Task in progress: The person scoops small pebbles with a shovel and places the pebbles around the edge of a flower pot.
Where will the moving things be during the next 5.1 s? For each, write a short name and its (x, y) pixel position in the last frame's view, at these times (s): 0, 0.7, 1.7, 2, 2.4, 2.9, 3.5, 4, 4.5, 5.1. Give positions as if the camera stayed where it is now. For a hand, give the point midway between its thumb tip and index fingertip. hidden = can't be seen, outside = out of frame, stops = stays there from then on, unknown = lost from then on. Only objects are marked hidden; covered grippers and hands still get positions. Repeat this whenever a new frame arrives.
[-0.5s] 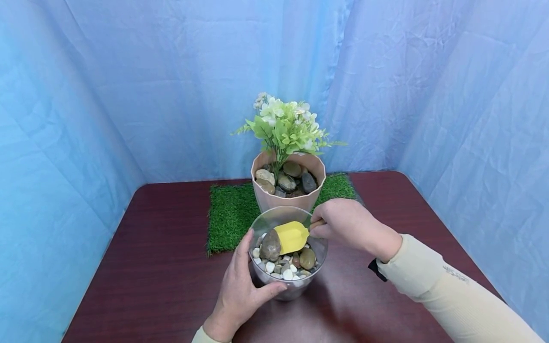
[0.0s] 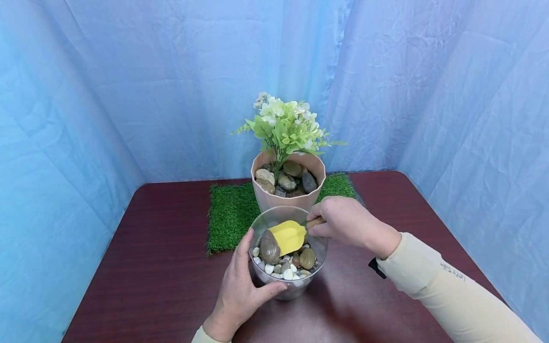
small yellow shovel with wooden handle: (289, 235) (285, 237) (297, 258) (292, 262) (291, 265) (291, 260) (298, 248) (294, 246) stops
large gray-brown oval stone: (269, 247) (266, 252) (266, 252) (267, 249) (267, 248) (270, 246) (278, 235) (272, 239) stops
right hand: (315, 231) (310, 230) (331, 249) (321, 258) (324, 265) (317, 266) (323, 257) (318, 254) (317, 252) (316, 246)

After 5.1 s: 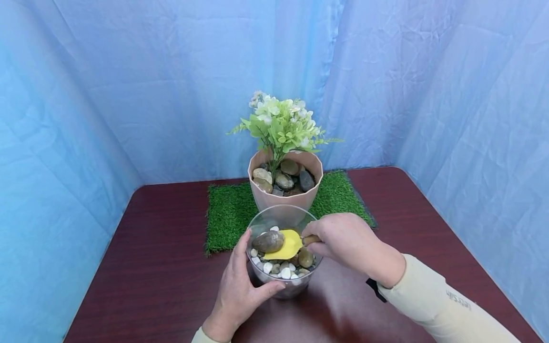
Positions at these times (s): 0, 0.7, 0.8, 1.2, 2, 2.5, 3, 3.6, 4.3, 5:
small yellow shovel with wooden handle: (287, 245) (285, 245) (285, 245) (281, 243) (281, 241) (285, 231) (289, 213) (299, 185) (303, 180) (304, 183)
large gray-brown oval stone: (269, 241) (268, 242) (268, 242) (268, 238) (268, 235) (273, 224) (279, 203) (288, 177) stops
right hand: (314, 245) (308, 243) (307, 242) (301, 239) (302, 236) (308, 229) (316, 209) (322, 182) (323, 174) (323, 175)

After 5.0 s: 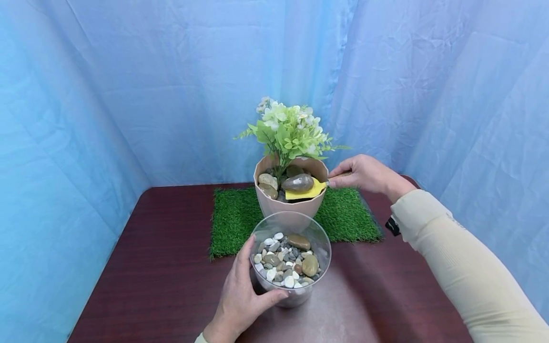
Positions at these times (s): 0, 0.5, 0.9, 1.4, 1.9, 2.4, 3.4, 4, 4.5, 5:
small yellow shovel with wooden handle: (310, 190) (310, 190) (308, 189) (305, 188) (306, 186) (308, 177) (308, 216) (310, 234) (309, 237) (308, 248)
large gray-brown oval stone: (298, 183) (296, 185) (289, 195) (292, 200) stops
right hand: (329, 182) (329, 181) (327, 182) (326, 182) (326, 178) (332, 171) (335, 209) (345, 219) (336, 223) (335, 226)

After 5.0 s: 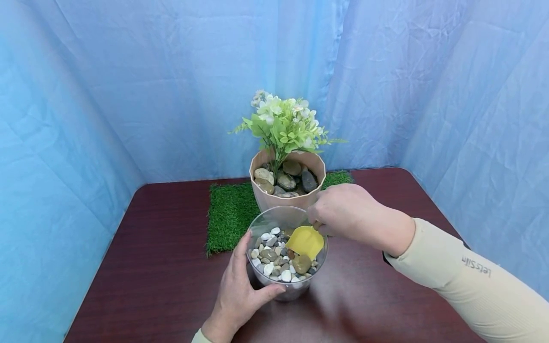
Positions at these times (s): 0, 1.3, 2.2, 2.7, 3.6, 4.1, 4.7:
small yellow shovel with wooden handle: (305, 242) (301, 247) (293, 251) (288, 255) (279, 253) (279, 242) (292, 205)
round tan stone: (301, 264) (293, 270) (281, 272) (276, 270) (268, 264) (266, 251) (277, 210)
right hand: (331, 220) (322, 229) (316, 232) (313, 235) (305, 234) (307, 224) (321, 195)

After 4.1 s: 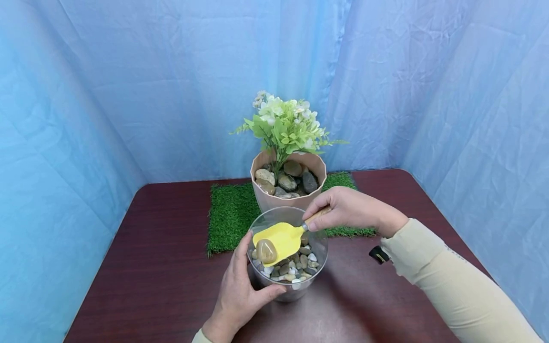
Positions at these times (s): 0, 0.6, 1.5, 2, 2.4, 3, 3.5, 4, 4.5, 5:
small yellow shovel with wooden handle: (280, 242) (293, 206) (316, 174) (325, 171) (326, 172) (325, 173) (321, 176) (314, 192) (308, 221) (310, 232)
round tan stone: (267, 252) (278, 211) (300, 175) (309, 172) (307, 175) (296, 193) stops
right hand: (307, 225) (322, 196) (344, 172) (350, 169) (352, 169) (351, 170) (349, 174) (346, 191) (341, 219) (334, 232)

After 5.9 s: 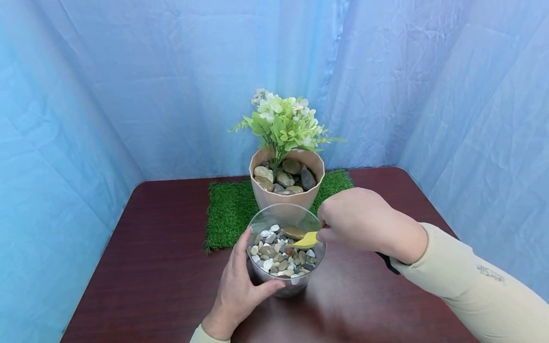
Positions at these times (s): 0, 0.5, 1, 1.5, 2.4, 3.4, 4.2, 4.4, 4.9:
small yellow shovel with wooden handle: (307, 240) (303, 244) (302, 245) (296, 237) (289, 233) (278, 237) stops
flat oblong brown stone: (293, 232) (293, 232) (293, 232) (287, 230) (277, 226) (262, 230) (257, 234) (257, 233) (263, 233)
right hand: (336, 232) (324, 235) (323, 235) (322, 236) (308, 237) (302, 241) stops

